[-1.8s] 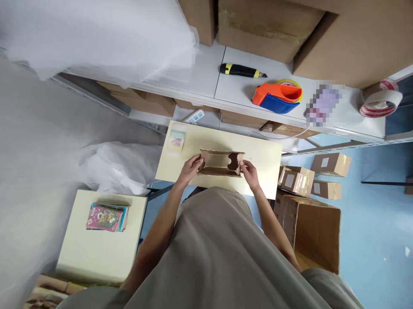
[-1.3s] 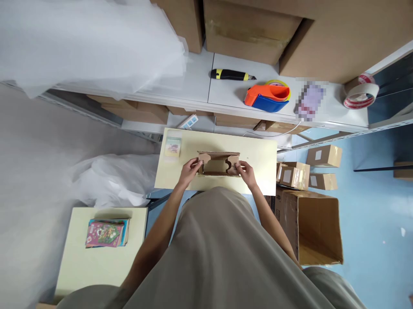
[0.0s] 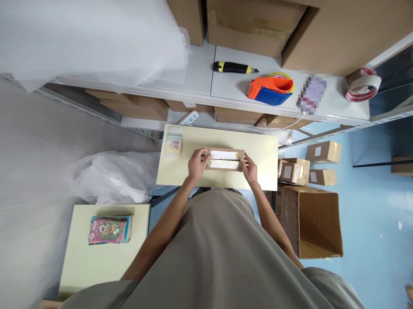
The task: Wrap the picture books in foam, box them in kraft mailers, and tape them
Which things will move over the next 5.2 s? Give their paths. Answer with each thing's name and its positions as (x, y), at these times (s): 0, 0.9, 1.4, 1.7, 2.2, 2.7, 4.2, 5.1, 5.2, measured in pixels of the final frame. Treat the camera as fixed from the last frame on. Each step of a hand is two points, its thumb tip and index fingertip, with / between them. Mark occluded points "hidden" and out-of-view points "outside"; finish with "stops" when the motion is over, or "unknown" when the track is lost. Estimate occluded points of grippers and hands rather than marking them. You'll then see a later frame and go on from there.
small kraft cardboard box: (225, 159) (240, 161) (226, 160) stops
orange and blue tape dispenser: (271, 89) (271, 89) (271, 89) (271, 89) (271, 89) (270, 89) (213, 172) (217, 166) (213, 164)
left hand: (211, 155)/(208, 152) (224, 162)/(224, 154) (212, 159)/(212, 155) (211, 158)/(210, 155) (219, 143)/(222, 139) (256, 108)/(261, 103) (202, 158)/(205, 160) (196, 154)/(199, 158) (198, 154)/(201, 158)
right hand: (242, 159)/(243, 152) (254, 159)/(252, 158) (242, 157)/(241, 156) (240, 159)/(241, 155) (252, 143)/(258, 131) (265, 101)/(273, 87) (206, 180)/(218, 176) (208, 170)/(230, 170) (204, 166)/(226, 169)

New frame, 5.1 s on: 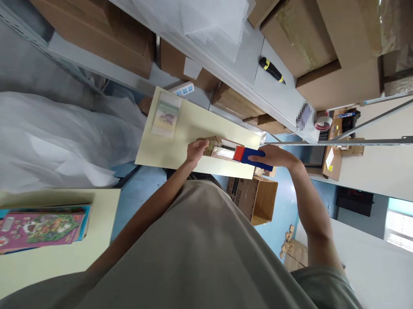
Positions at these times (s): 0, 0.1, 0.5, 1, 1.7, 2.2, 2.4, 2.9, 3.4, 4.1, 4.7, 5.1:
small kraft cardboard box: (223, 149) (223, 149) (223, 149) (214, 150) (221, 153) (225, 153) (226, 153) (228, 153) (231, 153) (235, 155) (234, 154) (239, 154)
orange and blue tape dispenser: (252, 157) (249, 155) (236, 151) (234, 153) (240, 159) (244, 156) (241, 156) (237, 156) (247, 158) (259, 160) (246, 159) (252, 158)
left hand: (209, 139)/(207, 143) (209, 139)/(208, 144) (209, 142)/(210, 144) (208, 150)/(204, 142) (217, 154)/(218, 146) (214, 157)/(216, 147) (214, 156)/(215, 147) (229, 157)/(225, 145) (230, 158)/(227, 146) (232, 159)/(228, 146) (231, 158)/(228, 146) (234, 156)/(234, 144)
right hand: (244, 159)/(261, 162) (242, 156)/(260, 161) (227, 152)/(246, 156) (224, 154)/(241, 158) (234, 160)/(248, 163) (240, 159)/(247, 159) (239, 158)/(242, 157) (240, 157)/(239, 152) (249, 160)/(250, 159) (259, 162)/(263, 161) (250, 160)/(251, 160) (256, 159)/(258, 161)

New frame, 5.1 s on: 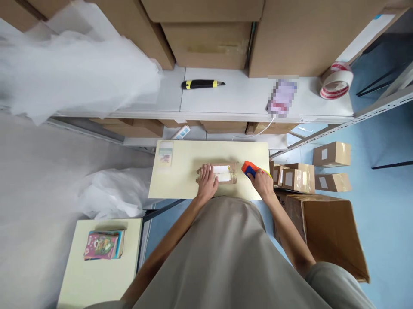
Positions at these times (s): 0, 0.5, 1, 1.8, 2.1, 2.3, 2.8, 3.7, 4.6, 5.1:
small kraft cardboard box: (220, 173) (217, 180) (217, 180) (218, 173) (218, 173) (218, 173) (221, 169) (212, 169) (203, 171) (196, 168)
orange and blue tape dispenser: (252, 172) (250, 111) (238, 97) stops
left hand: (216, 177)/(213, 163) (226, 131)/(226, 102) (209, 142)/(210, 117) (204, 177)/(203, 177) (205, 173)/(204, 178) (202, 175)/(203, 178) (206, 184)/(207, 179) (201, 174)/(194, 171) (191, 180)/(193, 181) (178, 181)/(183, 182)
right hand: (249, 173)/(257, 174) (245, 123)/(253, 110) (243, 104)/(240, 91) (234, 173)/(236, 178) (233, 170)/(235, 174) (233, 171)/(236, 173) (242, 181)/(237, 178) (230, 178)/(232, 172) (216, 170)/(216, 161) (204, 153)/(209, 153)

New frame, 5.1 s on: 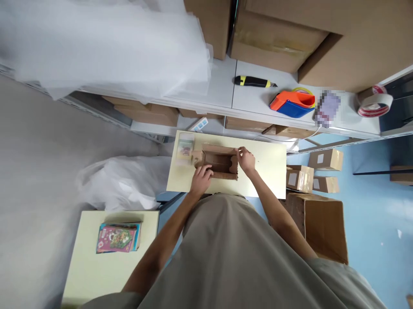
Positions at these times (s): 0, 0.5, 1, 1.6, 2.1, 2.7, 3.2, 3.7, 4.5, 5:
small kraft cardboard box: (218, 162) (217, 163) (221, 165) (226, 164) (227, 162) stops
foam-wrapped picture book: (185, 149) (185, 149) (185, 149) (185, 149) (183, 147) (184, 149) (184, 151) (235, 151) (240, 163) (228, 160)
left hand: (208, 176)/(212, 177) (205, 180)/(205, 171) (206, 177)/(207, 172) (210, 173)/(211, 169) (181, 153)/(177, 149) unknown
right hand: (236, 150)/(238, 150) (226, 158)/(232, 150) (238, 166)/(239, 156) (243, 168)/(240, 166) (195, 159)/(193, 157) (204, 168)/(200, 167) (210, 163)/(209, 157) (233, 165)/(229, 164) (237, 165)/(231, 158) (238, 162)/(235, 156)

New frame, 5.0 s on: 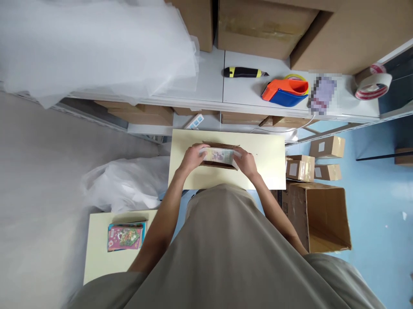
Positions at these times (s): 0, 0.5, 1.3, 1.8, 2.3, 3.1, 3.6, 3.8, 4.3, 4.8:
small kraft cardboard box: (219, 155) (219, 155) (220, 155) (221, 155) (221, 156) (220, 155) (229, 159) stops
foam-wrapped picture book: (219, 155) (221, 154) (228, 149) (228, 149) (228, 149) (228, 149) (228, 149) hidden hidden hidden
left hand: (206, 153)/(211, 147) (208, 153)/(212, 148) (198, 150)/(197, 149) (209, 154)/(207, 146) (210, 157)/(213, 148) (206, 154)/(203, 143) (212, 161)/(212, 147) (215, 161)/(217, 152) (217, 155)/(219, 149) (218, 159)/(219, 154)
right hand: (235, 156)/(231, 150) (234, 160)/(231, 153) (244, 156)/(244, 154) (233, 163)/(231, 155) (229, 170)/(231, 157) (236, 160)/(237, 156) (246, 164)/(249, 150) (250, 165)/(249, 154) (249, 164)/(247, 155) (248, 163)/(246, 158)

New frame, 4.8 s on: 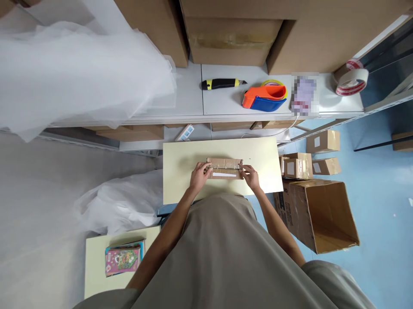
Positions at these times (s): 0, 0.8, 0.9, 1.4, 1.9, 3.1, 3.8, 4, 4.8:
orange and blue tape dispenser: (265, 96) (265, 96) (265, 96) (265, 96) (260, 98) (214, 174) (206, 190) (205, 191) (203, 179)
left hand: (210, 169)/(211, 164) (206, 167)/(207, 166) (206, 166)/(206, 167) (215, 150)/(218, 146) (247, 118)/(252, 112) (207, 185)/(208, 181) (196, 177)/(199, 180) (199, 177)/(200, 181) (202, 165)/(203, 168)
right hand: (241, 170)/(238, 165) (241, 169)/(239, 166) (241, 169)/(238, 166) (249, 152)/(246, 143) (255, 106)/(260, 95) (209, 178)/(215, 177) (201, 196)/(214, 193) (200, 195)/(215, 194) (197, 182)/(216, 184)

